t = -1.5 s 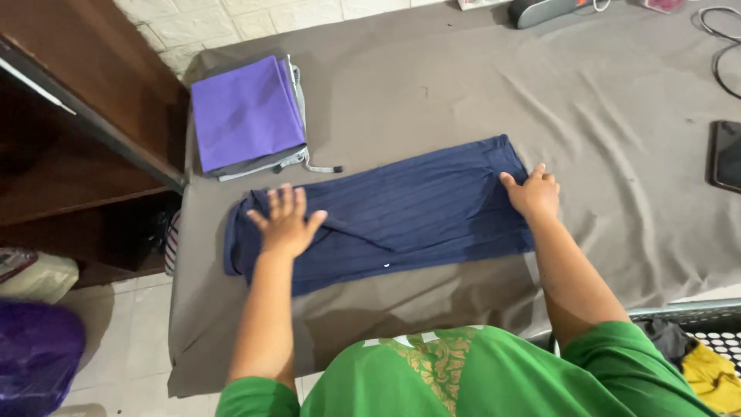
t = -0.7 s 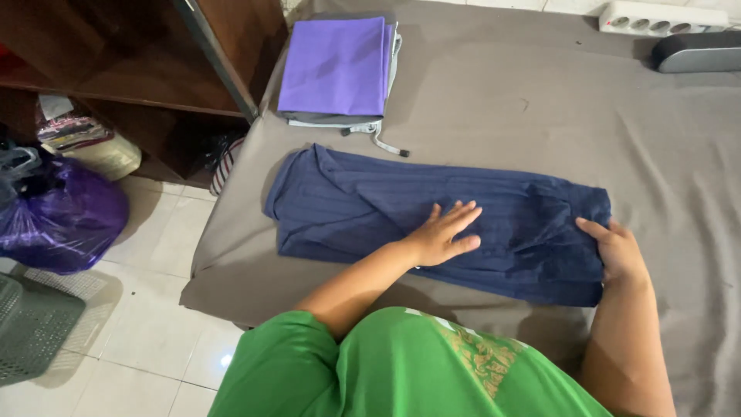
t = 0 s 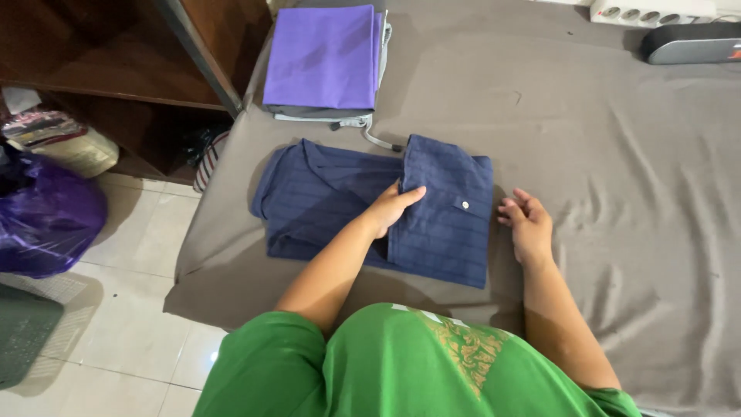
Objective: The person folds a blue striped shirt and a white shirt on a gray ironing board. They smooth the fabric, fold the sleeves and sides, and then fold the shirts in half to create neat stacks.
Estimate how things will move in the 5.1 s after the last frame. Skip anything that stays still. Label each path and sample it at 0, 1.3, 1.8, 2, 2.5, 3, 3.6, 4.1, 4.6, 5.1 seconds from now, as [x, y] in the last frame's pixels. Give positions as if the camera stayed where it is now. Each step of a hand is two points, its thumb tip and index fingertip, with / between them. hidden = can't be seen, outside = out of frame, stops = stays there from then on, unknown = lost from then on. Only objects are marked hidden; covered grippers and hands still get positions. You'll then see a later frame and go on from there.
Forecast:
blue striped button-up shirt: [376, 211] [343, 201] [398, 214] [444, 226] stops
left hand: [427, 190]/[423, 177] [277, 182]/[268, 167] [323, 193]/[310, 180] [384, 214]/[367, 179] [363, 214]/[372, 196] [359, 212]/[352, 207] [415, 208]/[404, 175] [422, 257]/[425, 215] [386, 260]/[381, 208] [401, 252]/[403, 210]
right hand: [510, 201]/[516, 190] [432, 202]/[445, 189] [453, 217]/[469, 170] [520, 230]/[537, 199] [475, 253]/[503, 215] [468, 243]/[485, 208] [484, 179]/[507, 165] [461, 248]/[488, 207] [520, 224]/[535, 201] [478, 201]/[492, 182]

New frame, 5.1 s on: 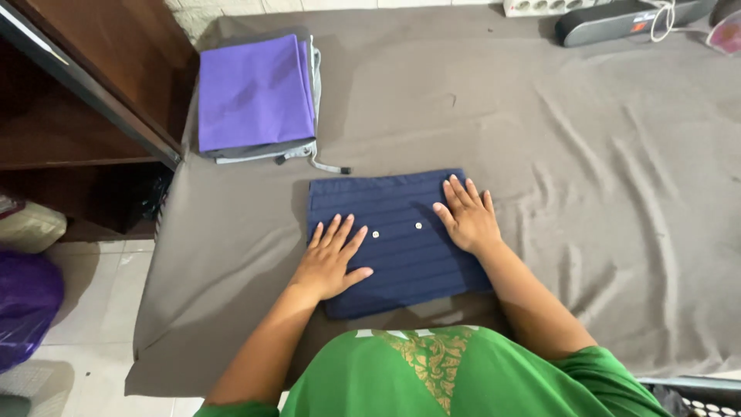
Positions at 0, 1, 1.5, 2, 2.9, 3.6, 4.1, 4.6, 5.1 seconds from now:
blue striped button-up shirt: [396, 241] [399, 245] [366, 279] [375, 223] [419, 154] [417, 206] stops
left hand: [369, 273]/[363, 230] [338, 289]/[336, 256] [277, 216]/[360, 223] [303, 220]/[342, 192] [350, 180]/[369, 178] [368, 259]/[370, 223] [418, 264]/[420, 223] stops
right hand: [435, 206]/[445, 185] [459, 218]/[483, 205] [399, 256]/[395, 258] [516, 212]/[515, 175] [485, 198]/[482, 152] [479, 247]/[493, 218] [436, 239]/[458, 200] [444, 182]/[457, 156] [409, 246]/[424, 211]

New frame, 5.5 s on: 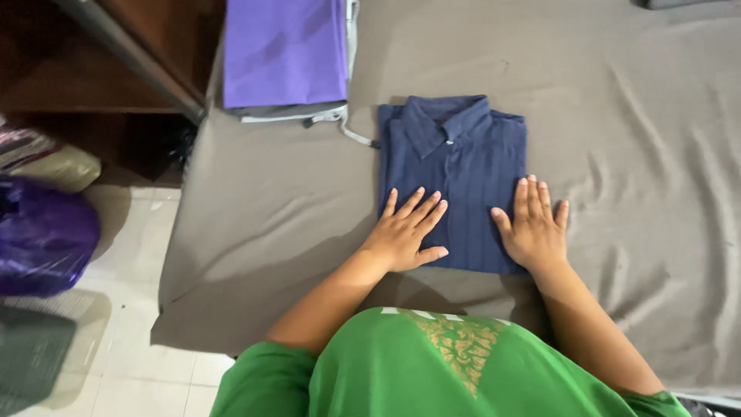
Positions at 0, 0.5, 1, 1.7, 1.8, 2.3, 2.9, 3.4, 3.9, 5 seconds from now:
blue striped button-up shirt: [454, 188] [454, 188] [454, 188] [454, 188] [454, 188] [455, 191] [450, 67] [427, 51] [422, 55] [422, 55]
left hand: [444, 253]/[445, 205] [429, 237]/[431, 193] [444, 205]/[452, 174] [389, 259]/[391, 221] [375, 235]/[371, 208] [412, 182]/[395, 139] [392, 68]/[398, 8] [404, 119]/[412, 84] [400, 142]/[400, 105] [527, 376]/[564, 345]
right hand: [493, 212]/[523, 183] [493, 210]/[522, 184] [492, 211]/[521, 184] [473, 243]/[498, 206] [497, 228]/[525, 201] [510, 176]/[522, 149] [502, 61]/[521, 13] [475, 79]/[500, 55] [469, 111]/[488, 79] [560, 353]/[591, 335]

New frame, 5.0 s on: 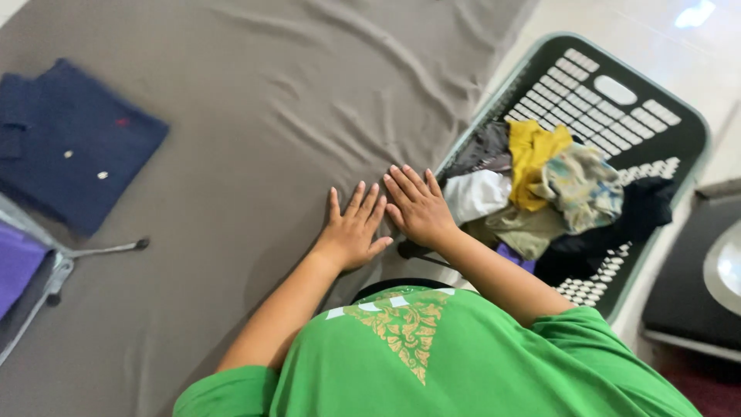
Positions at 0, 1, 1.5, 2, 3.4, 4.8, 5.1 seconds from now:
white short-sleeved shirt: [477, 195] [472, 199] [449, 197] [310, 182] [205, 218] [243, 276] [249, 264]
left hand: [390, 242]/[384, 200] [411, 234]/[419, 210] [417, 182]/[424, 160] [232, 194]/[259, 166] [83, 346]/[59, 332] [69, 389]/[64, 374] [108, 357]/[99, 344]
right hand: [388, 207]/[386, 177] [486, 190]/[482, 190] [455, 217]/[464, 185] [395, 210]/[392, 169] [307, 97]/[300, 88] [270, 149]/[249, 115] [274, 142]/[266, 137]

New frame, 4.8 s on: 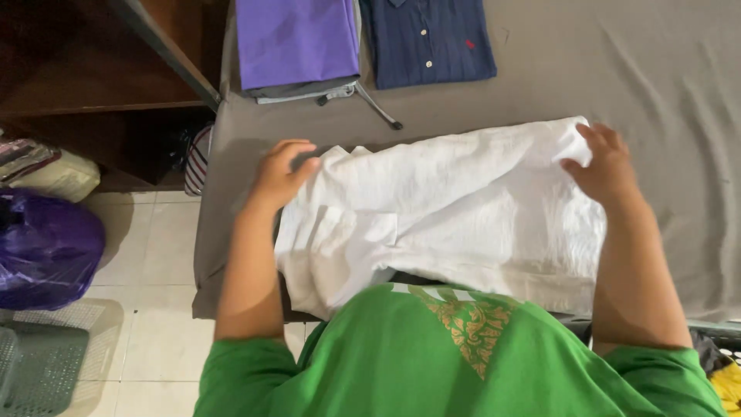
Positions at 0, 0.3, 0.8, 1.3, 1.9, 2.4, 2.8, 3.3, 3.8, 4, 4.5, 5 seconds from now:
white short-sleeved shirt: [446, 214] [442, 210] [454, 242] [457, 244] [457, 244] [445, 212] [437, 193] [432, 193] [433, 191] [424, 183] [425, 196] [426, 187]
left hand: [315, 161]/[314, 148] [335, 167]/[341, 154] [361, 191]/[361, 176] [370, 210]/[362, 192] [363, 231]/[350, 217] [302, 151]/[300, 140] [330, 148]/[313, 103] [300, 137]/[285, 123] [310, 119]/[325, 104] [291, 117]/[298, 91] [324, 193]/[318, 168] [310, 226]/[294, 197]
right hand: [565, 161]/[580, 125] [552, 157]/[552, 148] [568, 185]/[564, 165] [579, 201]/[577, 186] [590, 206]/[576, 188] [607, 137]/[613, 134] [555, 127]/[585, 99] [591, 125]/[593, 129] [558, 112]/[563, 106] [563, 85]/[572, 77] [574, 179]/[584, 181] [592, 191]/[588, 186]

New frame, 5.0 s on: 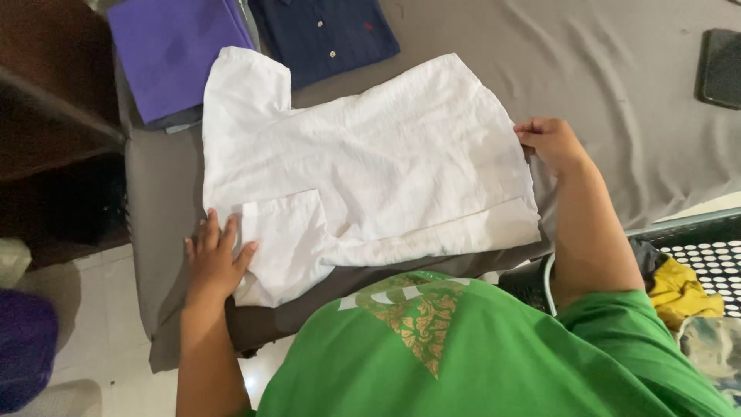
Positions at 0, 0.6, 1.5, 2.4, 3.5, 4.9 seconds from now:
white short-sleeved shirt: [365, 174] [365, 173] [360, 177] [361, 175] [364, 190] [364, 190]
left hand: [256, 242]/[233, 219] [228, 256]/[217, 229] [275, 248]/[283, 226] [302, 279]/[297, 278] [221, 233]/[197, 207] [275, 170]/[257, 149]
right hand: [513, 138]/[509, 134] [525, 164]/[532, 161] [515, 208]/[509, 187] [490, 194]/[507, 166] [481, 167]/[509, 143] [451, 86]/[472, 66]

